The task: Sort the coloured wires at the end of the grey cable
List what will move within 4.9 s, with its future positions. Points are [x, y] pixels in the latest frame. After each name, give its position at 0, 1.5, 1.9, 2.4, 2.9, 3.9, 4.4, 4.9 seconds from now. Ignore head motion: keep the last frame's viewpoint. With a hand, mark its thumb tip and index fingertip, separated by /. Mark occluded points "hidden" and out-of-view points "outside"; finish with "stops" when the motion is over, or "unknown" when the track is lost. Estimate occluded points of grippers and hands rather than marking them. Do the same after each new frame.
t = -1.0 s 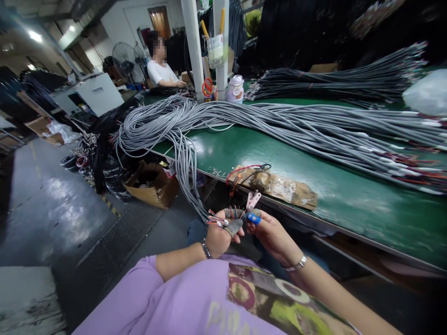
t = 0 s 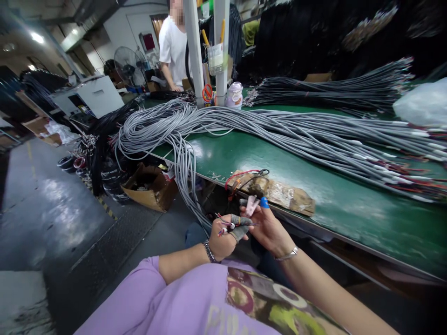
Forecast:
grey cable with coloured wire ends: [228, 226] [231, 237] [229, 232] [228, 230] stops
left hand: [252, 228]/[251, 224] [247, 244]/[241, 252] [243, 238]/[236, 241] [239, 235]/[234, 241] [237, 230]/[230, 238] [239, 235]/[236, 241] [238, 234]/[235, 241] [236, 230]/[234, 238]
right hand: [262, 197]/[247, 204] [244, 237]/[245, 237] [241, 235]/[242, 235] [237, 233]/[236, 231] [246, 223]/[244, 224] [235, 228]/[237, 232] [237, 226]/[238, 231] [238, 224]/[240, 230]

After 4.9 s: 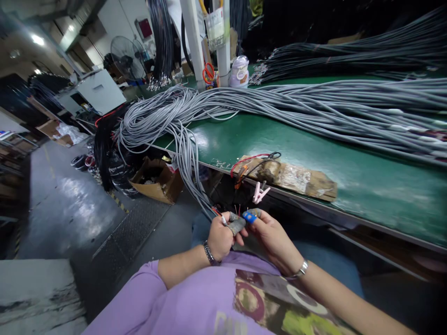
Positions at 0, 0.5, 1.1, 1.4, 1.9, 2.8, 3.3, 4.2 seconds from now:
grey cable with coloured wire ends: [233, 218] [231, 218] [231, 217] [231, 218] [229, 213] [243, 208] [244, 210] [243, 213]
left hand: [244, 219]/[241, 228] [243, 218]/[239, 227] [245, 220]/[241, 227] [245, 219]/[240, 227] [240, 213]/[236, 221] [259, 211]/[255, 217] stops
right hand: [245, 213]/[248, 220] [245, 217]/[247, 221] [246, 215]/[243, 208] [246, 214]/[245, 207] [249, 216]/[251, 209] [269, 185]/[251, 193] stops

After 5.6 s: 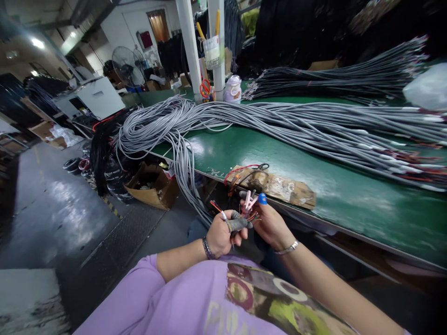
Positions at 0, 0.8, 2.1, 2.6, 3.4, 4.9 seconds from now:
left hand: [247, 218]/[242, 226] [246, 218]/[241, 224] [247, 219]/[243, 224] [244, 221]/[240, 227] [245, 227]/[241, 234] [243, 217]/[241, 228]
right hand: [258, 193]/[246, 200] [257, 190]/[246, 197] [255, 192]/[246, 200] [264, 196]/[247, 204] [242, 220]/[244, 224] [263, 201]/[248, 210]

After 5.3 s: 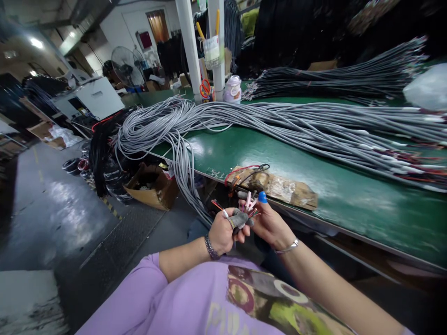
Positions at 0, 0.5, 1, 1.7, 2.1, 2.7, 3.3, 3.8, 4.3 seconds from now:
grey cable with coloured wire ends: [234, 216] [235, 216] [233, 222] [234, 227] [236, 230] [227, 219] [229, 221] [231, 224] [233, 217]
left hand: [248, 214]/[248, 223] [249, 215]/[248, 223] [246, 221]/[244, 229] [251, 231]/[247, 236] [254, 235]/[246, 239] [239, 219]/[237, 227] [242, 223]/[239, 233] [247, 230]/[240, 238] [247, 217]/[244, 224]
right hand: [258, 192]/[244, 201] [260, 190]/[245, 198] [265, 199]/[245, 210] [251, 221]/[247, 222] [242, 223]/[244, 228] [245, 226]/[249, 231] [243, 221]/[246, 225] [244, 215]/[247, 220] [259, 193]/[249, 204]

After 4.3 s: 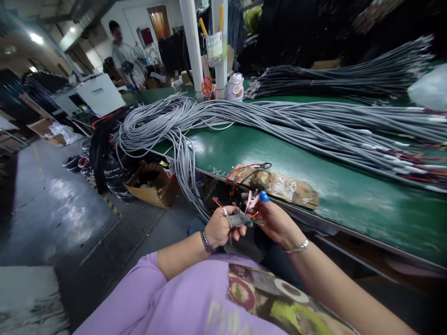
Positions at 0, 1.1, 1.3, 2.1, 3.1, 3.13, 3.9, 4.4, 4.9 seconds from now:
grey cable with coloured wire ends: [234, 215] [235, 218] [236, 216] [232, 218] [238, 227] [239, 227] [237, 224] [225, 217] [228, 221]
left hand: [248, 215]/[245, 222] [248, 216]/[245, 223] [250, 215]/[247, 222] [244, 215]/[242, 221] [251, 230]/[246, 234] [254, 235]/[247, 238] [249, 228]/[244, 233] [237, 216]/[235, 220] [240, 221]/[237, 226]
right hand: [260, 192]/[250, 202] [263, 193]/[249, 200] [262, 191]/[246, 202] [258, 192]/[248, 199] [248, 221]/[249, 224] [247, 223]/[249, 225] [246, 222]/[249, 226] [247, 219]/[251, 224] [239, 216]/[240, 218]

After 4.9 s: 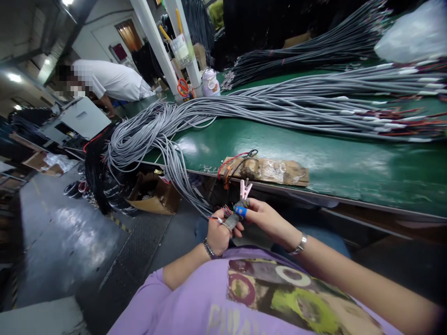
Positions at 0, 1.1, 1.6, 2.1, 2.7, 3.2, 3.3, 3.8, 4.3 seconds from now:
grey cable with coloured wire ends: [227, 217] [226, 211] [231, 207] [231, 214] [233, 210] [228, 213] [228, 212] [229, 207] [228, 213]
left hand: [238, 214]/[237, 219] [239, 209]/[238, 216] [244, 206]/[245, 213] [245, 211]/[244, 219] [245, 204]/[245, 210] [240, 209]/[239, 215] [238, 207]/[238, 213] [240, 202]/[240, 209] [239, 208]/[237, 215]
right hand: [234, 209]/[238, 211] [250, 188]/[244, 199] [250, 177]/[241, 190] [251, 179]/[241, 191] [250, 179]/[240, 190] [251, 181]/[241, 190] [248, 182]/[242, 190] [248, 182]/[240, 188] [253, 192]/[245, 201]

